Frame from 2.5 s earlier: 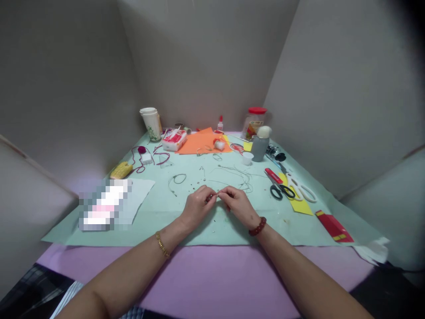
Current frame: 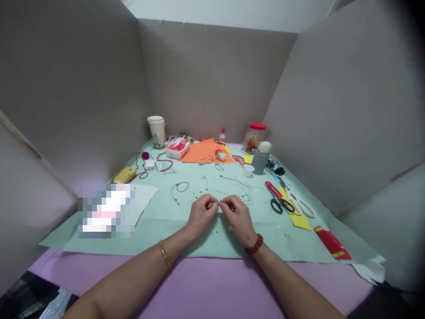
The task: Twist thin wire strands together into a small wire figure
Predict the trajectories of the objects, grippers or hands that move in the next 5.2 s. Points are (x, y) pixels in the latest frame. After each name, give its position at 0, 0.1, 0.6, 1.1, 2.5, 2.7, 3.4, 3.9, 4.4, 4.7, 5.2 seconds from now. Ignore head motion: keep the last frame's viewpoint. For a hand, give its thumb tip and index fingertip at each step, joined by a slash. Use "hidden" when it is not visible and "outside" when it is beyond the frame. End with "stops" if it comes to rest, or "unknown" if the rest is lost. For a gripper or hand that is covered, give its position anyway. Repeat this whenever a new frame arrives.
thin green wire strands with small beads: (219, 205) (219, 205) (220, 204) (220, 203) (219, 203) (220, 203) (220, 204) (220, 205) (221, 200) (219, 197) (218, 195)
left hand: (216, 203)/(216, 208) (216, 203)/(216, 207) (220, 202)/(218, 207) (219, 201)/(218, 208) (218, 200)/(215, 205) (219, 200)/(216, 206) (218, 199)/(215, 205) (220, 204)/(218, 210) (211, 197)/(211, 203) (208, 191)/(207, 197) (204, 186)/(204, 197)
right hand: (223, 203)/(223, 208) (223, 203)/(223, 207) (224, 202)/(222, 204) (224, 202)/(222, 206) (222, 203)/(223, 209) (223, 203)/(224, 210) (230, 199)/(227, 195) (223, 203)/(222, 208) (235, 198)/(236, 206) stops

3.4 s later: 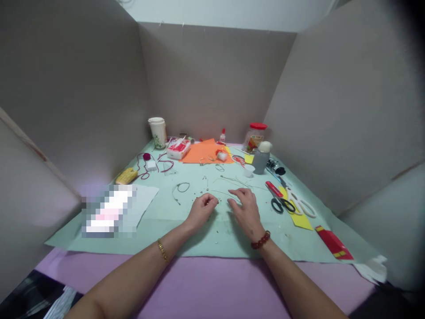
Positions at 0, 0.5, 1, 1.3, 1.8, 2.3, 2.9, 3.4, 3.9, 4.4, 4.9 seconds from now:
thin green wire strands with small beads: (220, 204) (221, 205) (221, 200) (219, 197) (219, 195) (219, 201) (218, 207) (213, 212) (213, 213) (218, 208) (214, 214)
left hand: (218, 199)/(216, 206) (220, 204)/(218, 210) (211, 198)/(212, 203) (208, 191)/(208, 198) (204, 186)/(204, 198) unknown
right hand: (230, 199)/(227, 195) (224, 203)/(222, 209) (235, 198)/(236, 206) (235, 198)/(236, 206) (237, 198)/(239, 205) (237, 197)/(238, 204) (223, 205)/(223, 212) (221, 215)/(208, 216) (219, 214)/(213, 219) (223, 206)/(218, 211) (217, 213)/(210, 215)

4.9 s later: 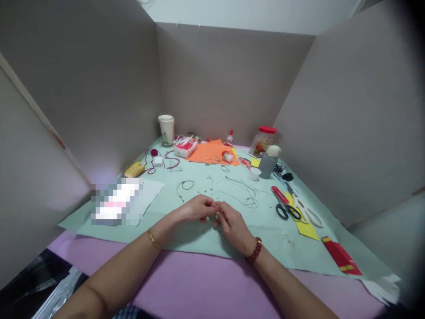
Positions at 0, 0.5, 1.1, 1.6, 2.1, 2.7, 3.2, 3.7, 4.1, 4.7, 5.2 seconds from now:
thin green wire strands with small beads: (216, 213) (219, 210) (219, 210) (221, 207) (222, 205) (225, 209) (224, 206) stops
left hand: (218, 212)/(215, 216) (221, 208)/(215, 210) (221, 206)/(215, 211) (221, 203)/(219, 208) (220, 202)/(223, 207) (225, 206)/(226, 209) (223, 204)/(221, 208) (225, 205)/(221, 209) (224, 205)/(219, 210) (222, 204)/(219, 208) (220, 204)/(222, 207)
right hand: (220, 212)/(213, 214) (223, 208)/(220, 215) (221, 210)/(216, 213) (225, 204)/(222, 207) (223, 201)/(225, 208) (225, 204)/(227, 211) stops

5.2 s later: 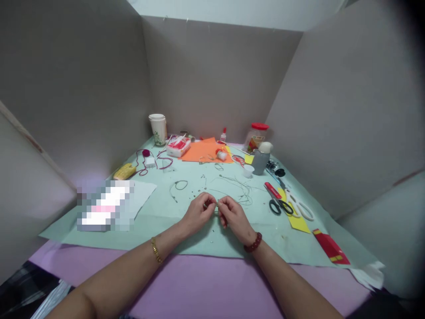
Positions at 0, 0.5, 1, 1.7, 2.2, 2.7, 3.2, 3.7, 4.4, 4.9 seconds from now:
left hand: (214, 204)/(215, 206) (213, 203)/(213, 206) (214, 203)/(213, 206) (214, 201)/(211, 205) (213, 196)/(212, 200) (213, 198)/(211, 201) (211, 196)/(208, 199) (209, 194)/(206, 198) (209, 196)/(207, 199) (209, 198)/(207, 199)
right hand: (219, 203)/(221, 209) (219, 206)/(218, 210) (219, 207)/(218, 209) (219, 206)/(219, 212) (221, 203)/(221, 215) (217, 209)/(217, 213) (219, 213)/(219, 215) (225, 210)/(226, 214) (226, 216)/(230, 221) (229, 209)/(233, 214)

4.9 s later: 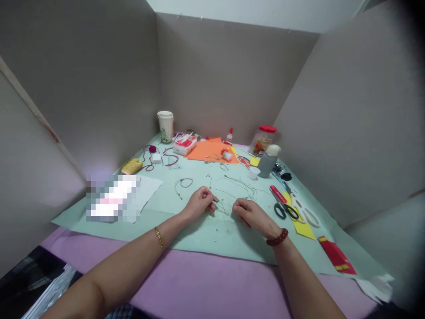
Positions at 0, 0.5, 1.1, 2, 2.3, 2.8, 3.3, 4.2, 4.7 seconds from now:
left hand: (215, 197)/(212, 198) (220, 202)/(219, 201) (220, 204)/(217, 207) (219, 205)/(217, 207) (219, 205)/(216, 208) (219, 204)/(217, 207) (220, 203)/(219, 205) (220, 207)/(222, 206) (215, 207)/(218, 209)
right hand: (235, 210)/(238, 215) (234, 204)/(239, 211) (239, 202)/(238, 207) (222, 208)/(222, 213) (224, 210)/(223, 214) (222, 209)/(222, 213) (223, 208)/(223, 214) (225, 206)/(223, 211) (226, 208)/(224, 215)

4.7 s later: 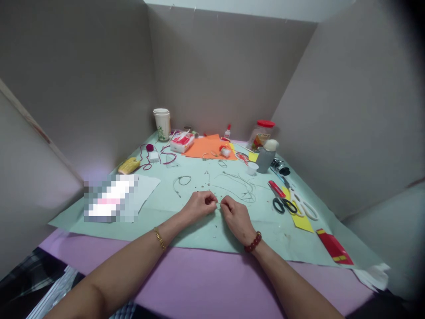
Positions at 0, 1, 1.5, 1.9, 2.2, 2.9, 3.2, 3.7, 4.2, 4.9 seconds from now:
right hand: (225, 204)/(223, 211) (236, 201)/(235, 207) (226, 197)/(231, 202) (229, 199)/(230, 206) (230, 198)/(229, 200) (225, 204)/(226, 209) (225, 202)/(222, 206) (221, 206)/(221, 209) (224, 208)/(225, 212) (221, 206)/(220, 208)

